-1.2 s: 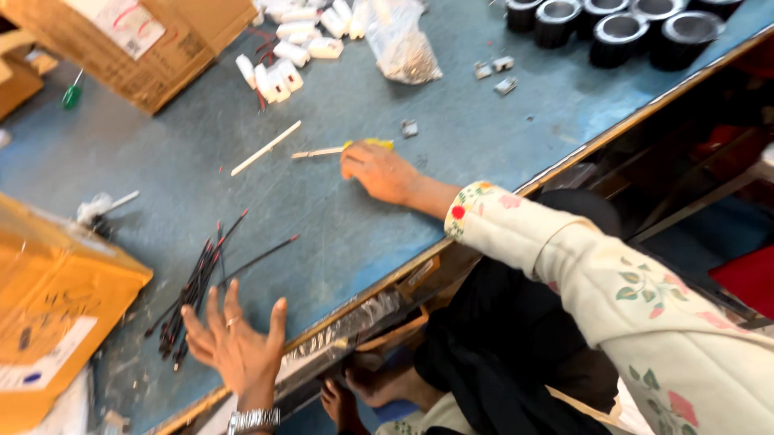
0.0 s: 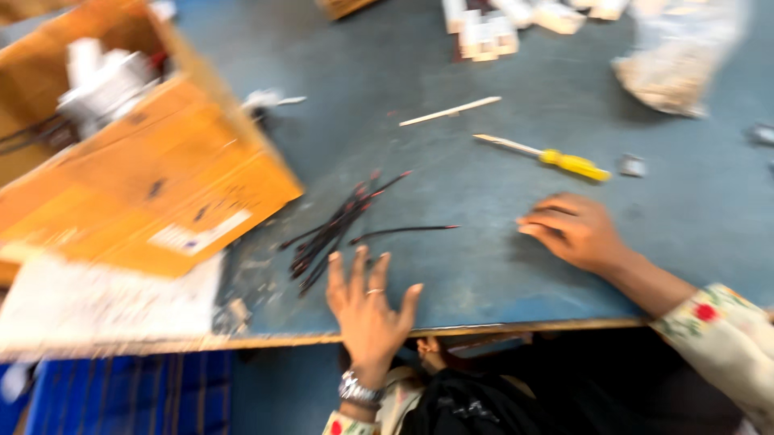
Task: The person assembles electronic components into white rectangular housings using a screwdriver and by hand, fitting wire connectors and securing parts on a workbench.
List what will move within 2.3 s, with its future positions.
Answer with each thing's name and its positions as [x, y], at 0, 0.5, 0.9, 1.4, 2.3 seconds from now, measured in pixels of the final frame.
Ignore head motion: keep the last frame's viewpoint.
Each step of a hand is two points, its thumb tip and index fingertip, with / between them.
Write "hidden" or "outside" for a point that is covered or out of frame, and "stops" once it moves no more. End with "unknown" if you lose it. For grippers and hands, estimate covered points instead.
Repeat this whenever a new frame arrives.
left hand: [417, 287]/[382, 256] [427, 352]/[433, 287] [425, 341]/[443, 312] [433, 311]/[448, 290] [412, 328]/[448, 288]
right hand: [525, 232]/[523, 220] [565, 334]/[535, 272] [571, 339]/[545, 276] [582, 318]/[548, 259] [594, 310]/[557, 239]

